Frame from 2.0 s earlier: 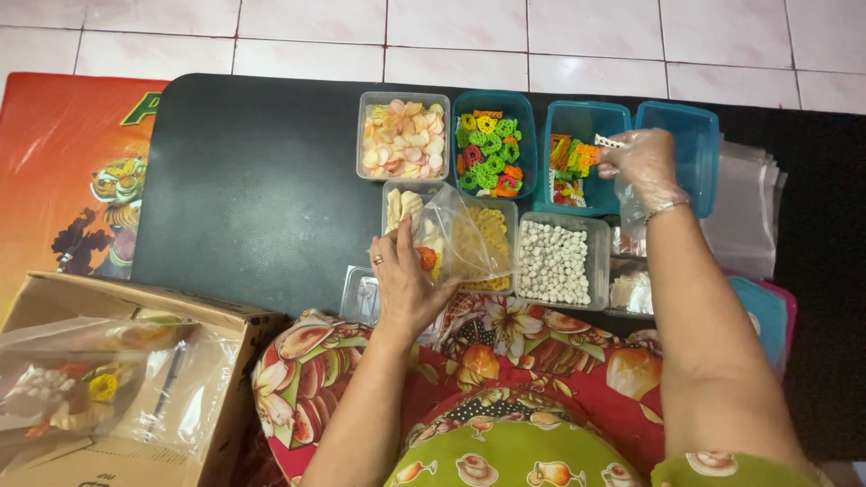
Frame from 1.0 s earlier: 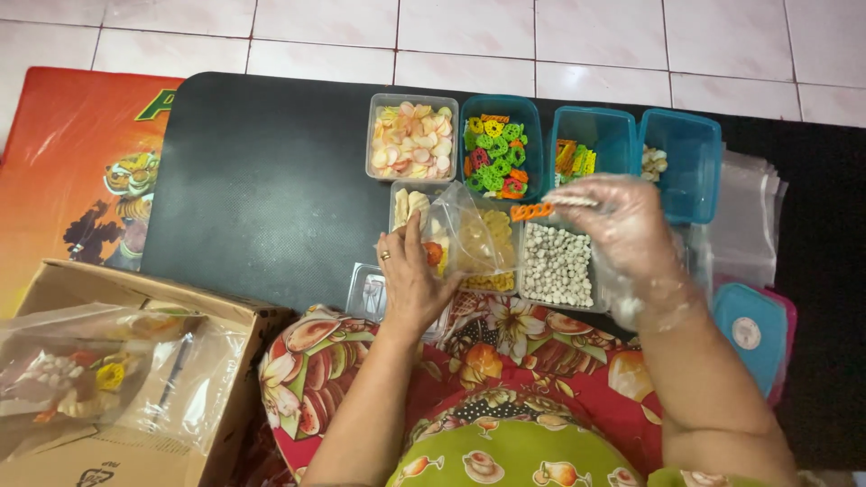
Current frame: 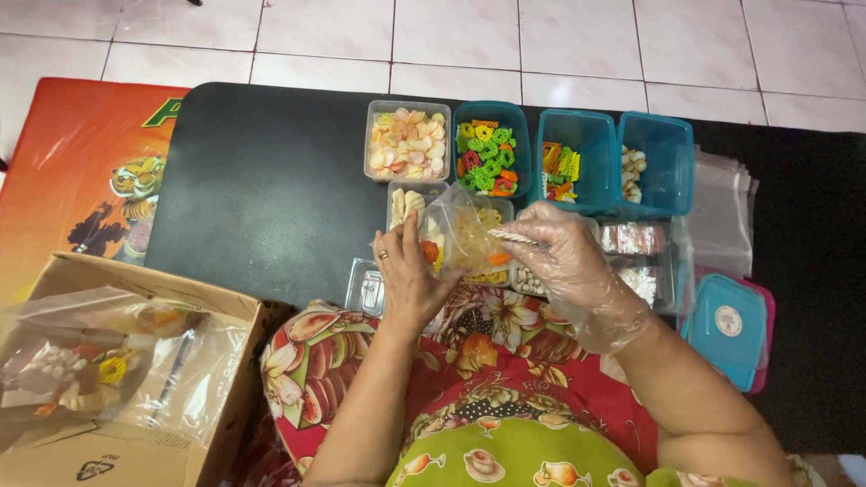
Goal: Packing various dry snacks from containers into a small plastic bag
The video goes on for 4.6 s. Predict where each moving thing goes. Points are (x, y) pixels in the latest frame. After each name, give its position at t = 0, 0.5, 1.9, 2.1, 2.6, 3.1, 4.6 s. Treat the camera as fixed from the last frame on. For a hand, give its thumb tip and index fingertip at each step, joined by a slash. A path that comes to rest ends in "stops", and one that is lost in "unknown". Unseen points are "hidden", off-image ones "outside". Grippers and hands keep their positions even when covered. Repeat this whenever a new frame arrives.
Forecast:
clear plastic bag of mixed snacks: (455, 235) (455, 236) (458, 235) (471, 236) (523, 231) (527, 262) (508, 285)
orange and white lattice crackers: (506, 243) (504, 235) hidden hidden (492, 264) (500, 290) (485, 305)
left hand: (462, 268)/(411, 210) (463, 270)/(413, 214) (463, 270)/(412, 209) (480, 275)/(430, 204) (416, 263)/(379, 224) (473, 313)/(458, 256) (462, 287)/(452, 271)
right hand: (505, 238)/(497, 224) (500, 241)/(490, 226) (559, 227)/(555, 196) (506, 284)/(506, 257) (596, 259)/(588, 259) (602, 289)/(594, 292) (567, 322)/(563, 309)

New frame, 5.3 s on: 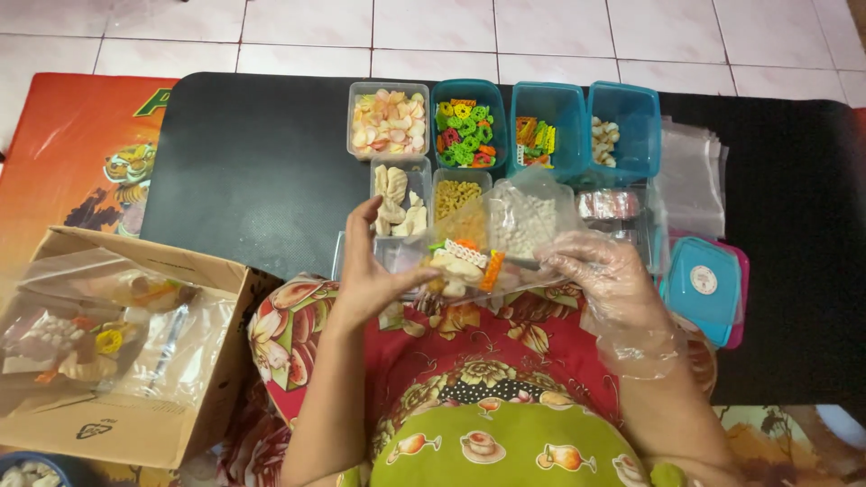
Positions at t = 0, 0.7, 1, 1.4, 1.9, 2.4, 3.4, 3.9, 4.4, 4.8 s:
clear plastic bag of mixed snacks: (495, 241) (510, 235) (498, 269) (497, 266) (496, 249) (496, 249) (479, 248) (477, 247) (446, 230) (363, 181)
left hand: (441, 275)/(380, 198) (456, 288)/(462, 236) (454, 292)/(470, 273) (405, 241)/(450, 256) (446, 259)/(438, 239) (437, 241)/(406, 228) (450, 302)/(434, 215) (443, 295)/(432, 211) (420, 283)/(402, 210) (368, 233)/(325, 178)
right hand: (556, 253)/(553, 252) (555, 242)/(548, 242) (541, 260)/(545, 237) (555, 229)/(559, 235) (543, 244)/(546, 246) (531, 245)/(532, 246) (513, 253)/(505, 256) (514, 248)/(517, 254) (461, 233)/(470, 229) (449, 140)/(449, 134)

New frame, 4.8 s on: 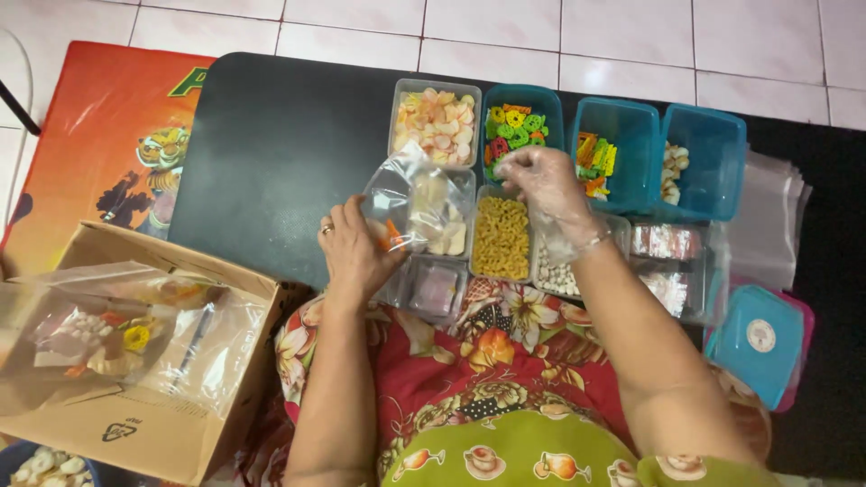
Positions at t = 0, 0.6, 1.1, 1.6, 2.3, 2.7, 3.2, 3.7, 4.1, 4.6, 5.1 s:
clear plastic bag of mixed snacks: (403, 203) (395, 196) (399, 198) (401, 205) (395, 203) (378, 196) (389, 199) (396, 196) stops
handful of pale round crackers: hidden hidden hidden hidden hidden hidden hidden (450, 131) (458, 126) (427, 146) (438, 147)
left hand: (403, 258)/(363, 197) (400, 245)/(359, 195) (403, 242)/(362, 194) (406, 248)/(365, 196) (390, 237)/(360, 201) (385, 233)/(348, 197) (390, 235)/(354, 199) (399, 234)/(360, 192) (403, 231)/(365, 192) stops
right hand: (502, 167)/(502, 159) (424, 164)/(439, 149) (408, 171)/(412, 158) (400, 184)/(404, 171) (390, 206)/(397, 205) (429, 110)/(434, 108) (426, 152)/(426, 141) (443, 120)/(446, 111) (448, 117)/(452, 108) (411, 150)/(407, 139) (427, 147)/(423, 137)

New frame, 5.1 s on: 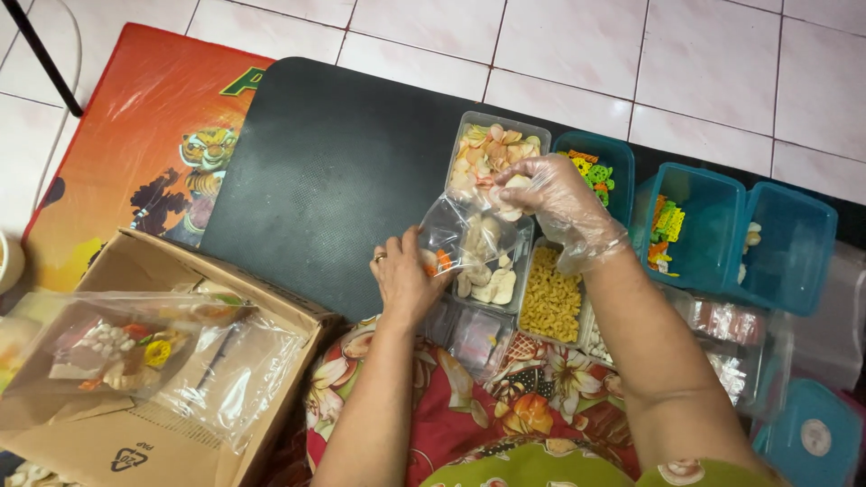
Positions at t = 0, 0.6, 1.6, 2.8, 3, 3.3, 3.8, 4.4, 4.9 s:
handful of pale round crackers: (509, 198) (515, 194) (499, 198) (474, 207) (463, 219) (438, 236) (437, 242) (430, 237) (436, 245)
right hand: (497, 197)/(494, 184) (506, 192)/(501, 179) (488, 196)/(480, 183) (474, 186)/(460, 186) (477, 206)/(455, 195) (466, 197)/(449, 190) (481, 167)/(479, 155) (486, 183)/(476, 179) (476, 250)/(489, 204)

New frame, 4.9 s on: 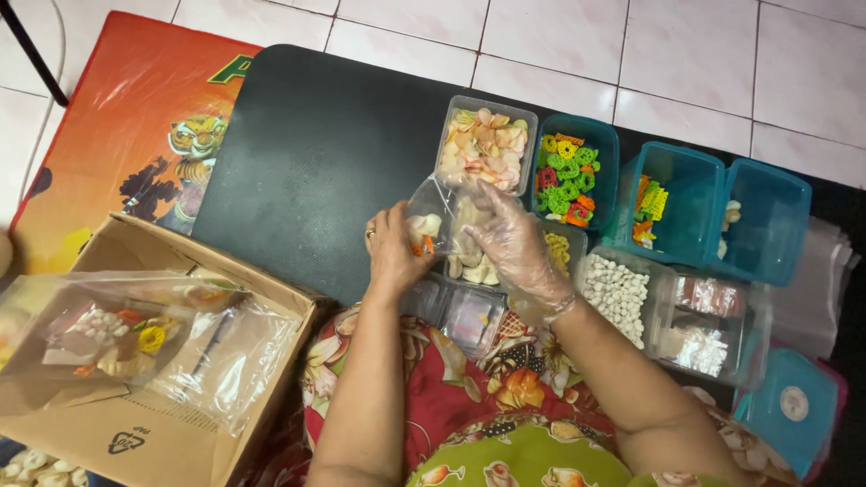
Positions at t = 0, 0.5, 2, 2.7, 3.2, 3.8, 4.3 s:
clear plastic bag of mixed snacks: (438, 219) (442, 234) (449, 237) (431, 258) (439, 265) stops
handful of pale round crackers: (425, 225) (424, 236) (429, 227) (415, 241) (429, 246) stops
left hand: (434, 257)/(406, 202) (437, 275)/(408, 204) (410, 236)/(402, 235) (391, 220)/(367, 217) (404, 231)/(372, 220) (470, 281)/(464, 281) (461, 323)/(456, 320)
right hand: (464, 230)/(476, 185) (466, 246)/(469, 237) (496, 251)/(497, 248) (444, 298)/(453, 281) (490, 303)/(504, 274) (701, 328)/(700, 324) (694, 338)/(692, 336)

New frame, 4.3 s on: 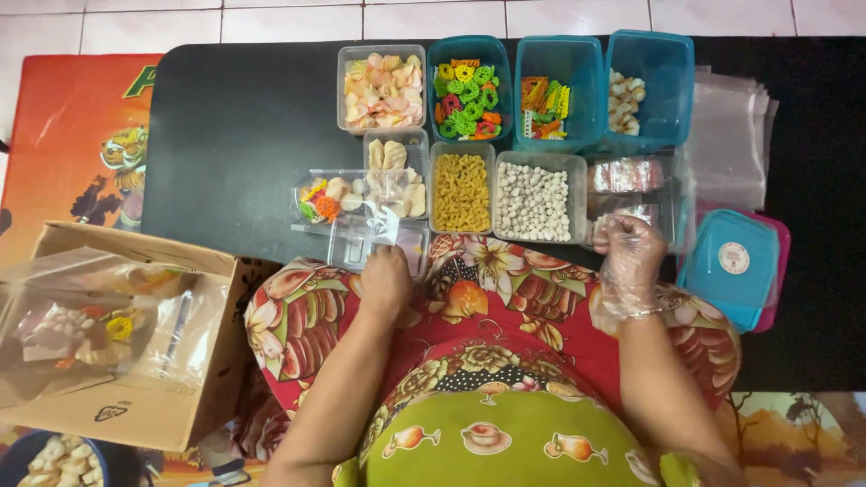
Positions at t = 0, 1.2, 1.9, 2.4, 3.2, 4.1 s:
small empty clear plastic pouch: (392, 250) (437, 252) (481, 276) (475, 268) (480, 275) (489, 272)
left hand: (401, 262)/(396, 260) (445, 262)/(449, 266) (472, 290)/(463, 272) (472, 271)/(481, 277) (485, 272)/(476, 277) (489, 274)/(487, 282)
right hand: (609, 219)/(608, 218) (570, 233)/(570, 226) (495, 283)/(495, 278) (480, 296)/(479, 290) (466, 297)/(469, 284) (491, 272)/(488, 281)

